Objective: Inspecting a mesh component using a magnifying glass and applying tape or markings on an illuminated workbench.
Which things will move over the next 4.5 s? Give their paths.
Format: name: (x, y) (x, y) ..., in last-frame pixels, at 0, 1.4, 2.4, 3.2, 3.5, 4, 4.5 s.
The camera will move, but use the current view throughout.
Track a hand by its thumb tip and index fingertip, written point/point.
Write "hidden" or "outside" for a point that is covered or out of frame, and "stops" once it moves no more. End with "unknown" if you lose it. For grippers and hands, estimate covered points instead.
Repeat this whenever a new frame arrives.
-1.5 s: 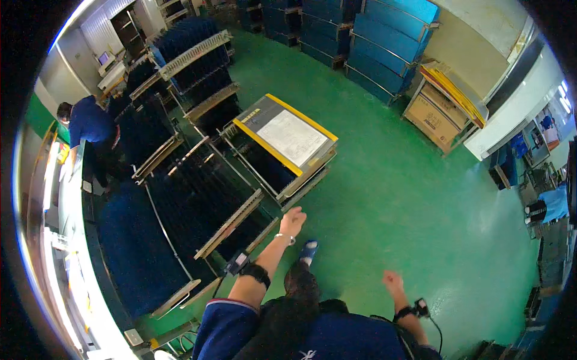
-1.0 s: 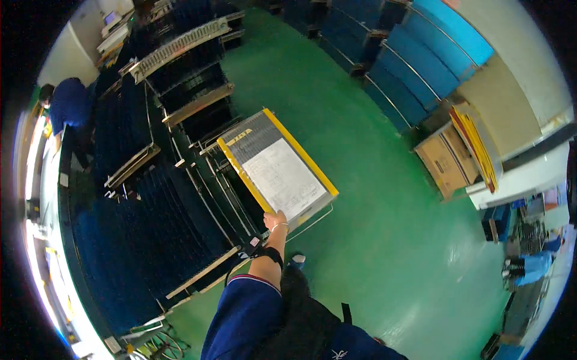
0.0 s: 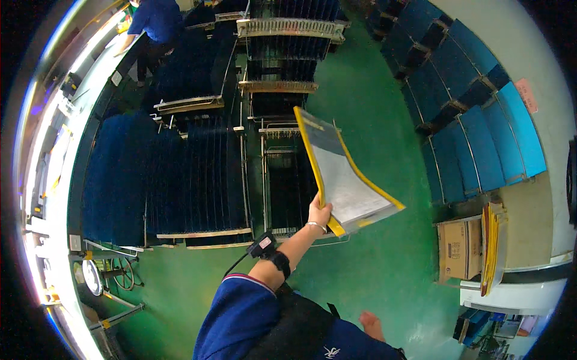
clear plastic sleeve with yellow taped edges: (341, 175) outside hidden hidden hidden hidden (72, 327)
white printed paper form: (347, 189) outside hidden hidden hidden hidden hidden
right hand: (362, 317)/(361, 314) outside (53, 276)/(51, 269) unknown

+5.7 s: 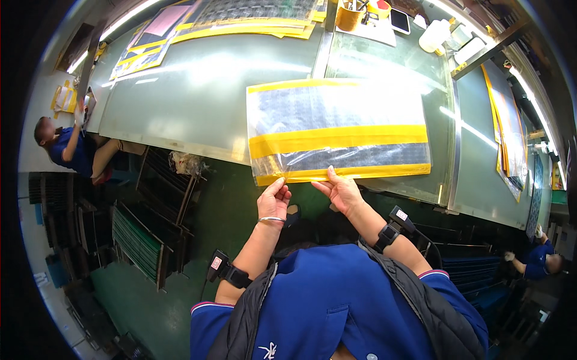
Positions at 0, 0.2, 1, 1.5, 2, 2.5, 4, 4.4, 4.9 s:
clear plastic sleeve with yellow taped edges: (338, 130) (338, 132) (328, 129) (316, 126) (330, 127) (344, 121) (280, 92) (265, 141) (259, 140)
white printed paper form: hidden hidden hidden hidden hidden hidden (231, 69) (244, 126) (249, 132)
left hand: (278, 180)/(280, 179) (278, 181)/(282, 181) (291, 172)/(287, 174) (204, 181)/(207, 183) (181, 173)/(186, 175) (229, 159)/(235, 163) (176, 169)/(220, 149) (255, 191)/(247, 188) (325, 194)/(325, 176)
right hand: (331, 166)/(324, 168) (332, 169)/(324, 172) (333, 164)/(326, 166) (325, 162)/(318, 165) (328, 173)/(320, 176) (419, 139)/(437, 137) (386, 139)/(365, 136) (359, 167)/(347, 153) (377, 166)/(380, 157)

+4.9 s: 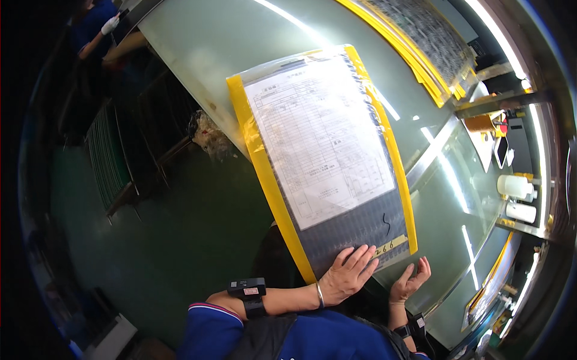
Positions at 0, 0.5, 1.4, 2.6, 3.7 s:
clear plastic sleeve with yellow taped edges: (325, 162) (324, 157) (330, 160) (421, 207) (390, 203)
white printed paper form: (320, 144) (320, 138) (319, 135) (438, 300) (474, 268)
left hand: (362, 277)/(374, 260) (365, 279)/(364, 274) (403, 281)/(400, 280) (412, 275)/(415, 275) (387, 266)/(391, 239)
right hand: (413, 266)/(421, 260) (413, 267)/(419, 260) (399, 278)/(402, 262) (451, 323)/(452, 320) (411, 267)/(404, 251)

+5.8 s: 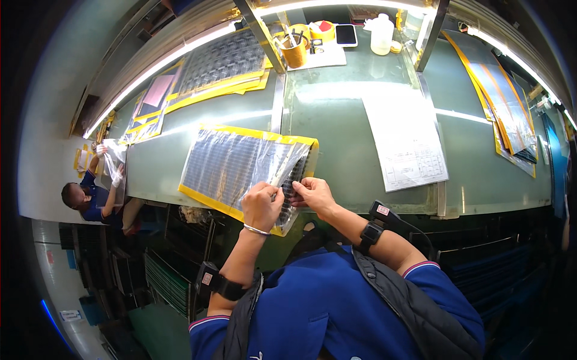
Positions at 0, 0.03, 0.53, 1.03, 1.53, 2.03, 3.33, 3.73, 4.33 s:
clear plastic sleeve with yellow taped edges: (248, 175) (248, 175) (249, 182) (248, 168) (252, 165) (252, 150) (238, 148) (424, 157) (543, 132)
black mesh-patterned sheet: (290, 187) (290, 187) (289, 188) (350, 176) (428, 179) (406, 133) (390, 129) (390, 129) (414, 127)
left hand: (280, 191)/(277, 192) (280, 190)/(277, 191) (247, 206)/(245, 204) (277, 212)/(285, 212) (267, 208)/(273, 207) (280, 193)/(287, 195) (283, 222)/(287, 217) (305, 167)/(307, 163) (333, 121)/(314, 95)
right hand: (294, 182)/(293, 188) (294, 182)/(293, 187) (302, 185)/(301, 175) (397, 178)/(395, 167) (493, 232)/(494, 219) (464, 175)/(482, 172) (266, 166)/(266, 161) (453, 246)/(446, 232) (536, 173)/(534, 169)

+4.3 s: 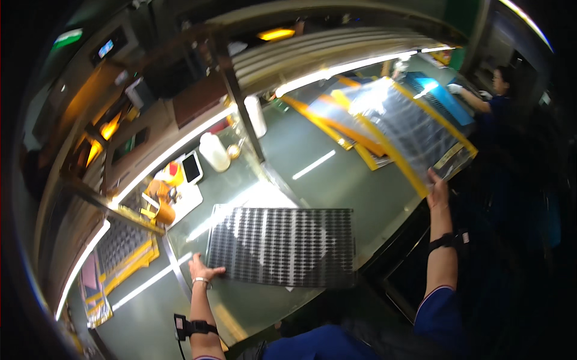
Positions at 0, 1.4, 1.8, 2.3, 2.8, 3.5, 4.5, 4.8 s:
clear plastic sleeve with yellow taped edges: (415, 133) (377, 152) (377, 152) (377, 152) (377, 152) (377, 152) hidden hidden
white printed paper form: (266, 200) (282, 246) (279, 249) (207, 219) (175, 150) (168, 184) hidden hidden
black mesh-patterned sheet: (281, 247) (175, 346) (168, 347) (167, 338) (178, 342) (200, 355) hidden hidden
left hand: (223, 271)/(198, 255) outside outside outside outside outside outside outside
right hand: (432, 169)/(429, 165) (311, 260)/(333, 232) (319, 250)/(326, 236) (269, 179)/(268, 175) (232, 100)/(235, 103) (235, 349)/(229, 341) (173, 351)/(160, 342) outside

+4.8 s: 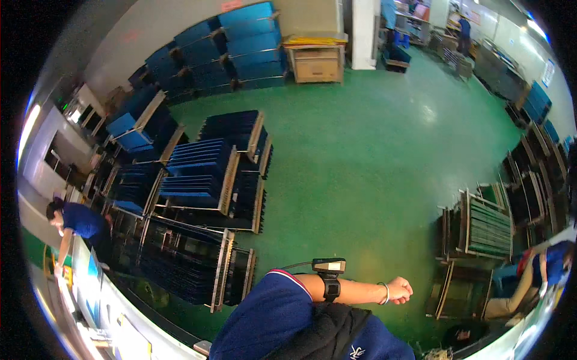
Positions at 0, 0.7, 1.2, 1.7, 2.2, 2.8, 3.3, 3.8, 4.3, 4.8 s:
metal rack of dark blue panels: (231, 133) (231, 133) (231, 133) (231, 133) (236, 137) (245, 130) (274, 127) (281, 147) (313, 164) (335, 172)
left hand: (410, 296)/(410, 294) (339, 172)/(340, 171) (282, 150)/(284, 151) (262, 141)/(264, 145) (259, 154)/(260, 155) (268, 150)/(270, 150) (299, 159)/(301, 160) (284, 197)/(286, 194) (291, 204)/(295, 206) (293, 210)/(295, 213)
right hand: (465, 350)/(476, 355) (383, 189)/(384, 187) (304, 131)/(304, 132) (284, 143)/(283, 145) (279, 155)/(276, 157) (286, 146)/(283, 148) (318, 145)/(315, 147) (324, 167)/(321, 168) (354, 206)/(352, 206) (357, 225)/(354, 225)

